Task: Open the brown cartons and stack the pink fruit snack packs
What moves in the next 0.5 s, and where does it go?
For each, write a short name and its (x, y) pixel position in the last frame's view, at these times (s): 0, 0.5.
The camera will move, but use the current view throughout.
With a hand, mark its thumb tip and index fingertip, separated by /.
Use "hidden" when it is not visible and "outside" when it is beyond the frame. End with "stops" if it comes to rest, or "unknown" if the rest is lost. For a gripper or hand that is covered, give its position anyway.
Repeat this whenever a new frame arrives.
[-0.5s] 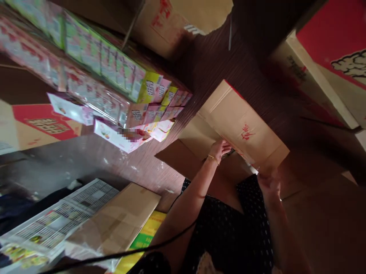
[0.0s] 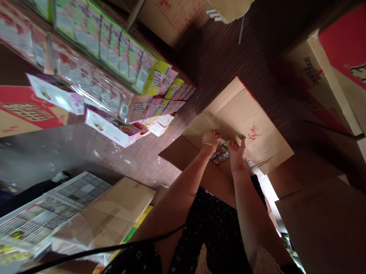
brown cardboard carton with red print: (229, 145) (240, 136)
right hand: (243, 137)/(238, 138) (314, 122)/(304, 121)

